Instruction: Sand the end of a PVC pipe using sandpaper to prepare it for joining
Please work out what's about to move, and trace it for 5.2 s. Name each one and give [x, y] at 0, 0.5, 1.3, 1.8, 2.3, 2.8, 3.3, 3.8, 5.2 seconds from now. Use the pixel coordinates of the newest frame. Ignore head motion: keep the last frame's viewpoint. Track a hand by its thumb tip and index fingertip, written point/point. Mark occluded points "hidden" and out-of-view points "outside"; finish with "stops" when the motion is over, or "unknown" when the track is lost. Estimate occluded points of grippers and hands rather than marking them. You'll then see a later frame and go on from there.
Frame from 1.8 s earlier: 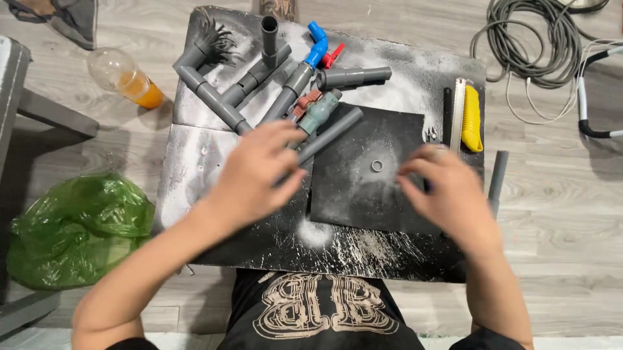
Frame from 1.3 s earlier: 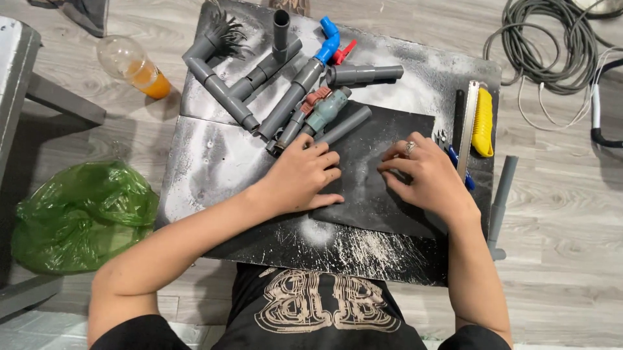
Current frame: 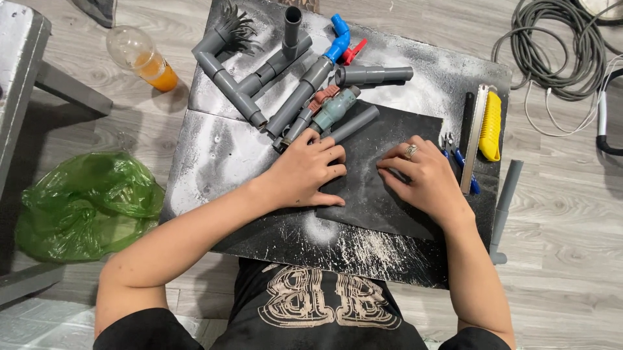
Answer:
small grey PVC pipe ring: [382, 166] [383, 169] [387, 155] [385, 156] [386, 153] [395, 153] [394, 155] [388, 162] [383, 165]
right hand: [380, 169]/[380, 169] [382, 171]/[383, 169] [390, 159]/[385, 152] [390, 160]/[384, 155] [388, 159]/[385, 154] [393, 148]/[395, 153] [388, 156]/[394, 155] [386, 166]/[386, 163] [382, 169]/[383, 167]

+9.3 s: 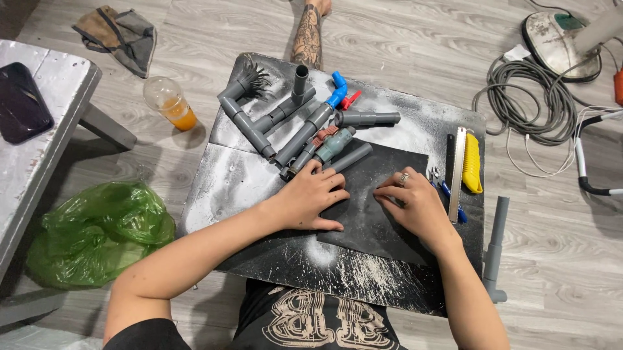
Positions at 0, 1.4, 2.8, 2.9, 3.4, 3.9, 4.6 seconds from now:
small grey PVC pipe ring: [378, 194] [373, 201] [371, 197] [370, 197] [372, 189] [385, 180] [371, 188]
right hand: [379, 199]/[377, 197] [378, 201]/[375, 200] [373, 196]/[373, 193] [374, 194]/[374, 192] [377, 188]/[378, 186] [381, 184]/[383, 183] [376, 188]/[376, 186]

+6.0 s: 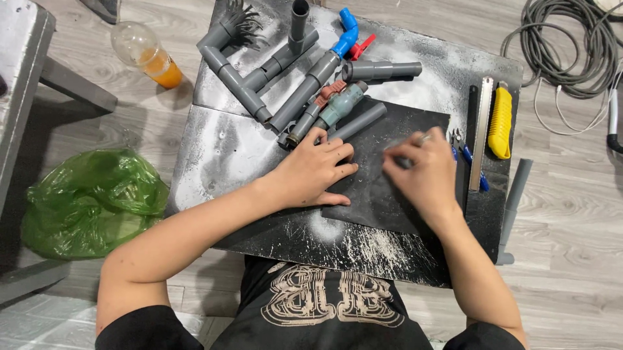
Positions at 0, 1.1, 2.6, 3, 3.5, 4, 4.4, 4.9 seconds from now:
small grey PVC pipe ring: [388, 157] [386, 155] [382, 154] [380, 154] [380, 151] [379, 156] [376, 161] [384, 151]

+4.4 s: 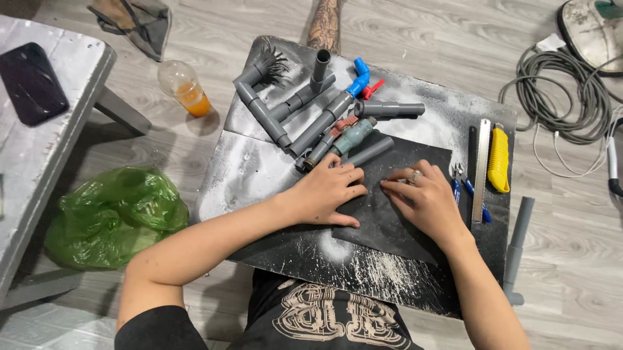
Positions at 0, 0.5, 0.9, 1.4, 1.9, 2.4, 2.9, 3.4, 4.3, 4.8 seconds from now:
small grey PVC pipe ring: [385, 186] [392, 177] [384, 181] [393, 189] [391, 187] [392, 187] [393, 188] [390, 179] [392, 184] [396, 177]

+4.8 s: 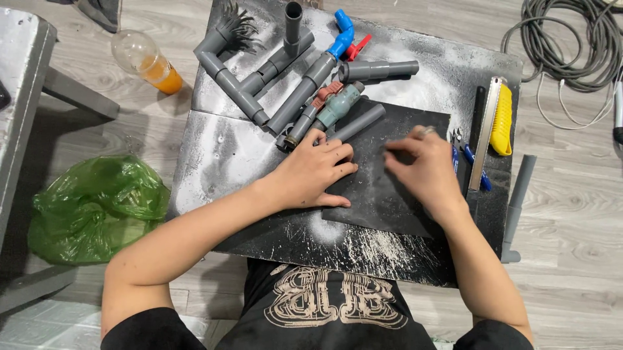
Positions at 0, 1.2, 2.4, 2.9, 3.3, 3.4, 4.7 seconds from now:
right hand: [384, 159]/[386, 150] [378, 159]/[379, 153] [382, 164]/[383, 162] [390, 160]/[389, 160] [390, 162]/[391, 159] [391, 161]/[391, 159] [392, 158]/[392, 151]

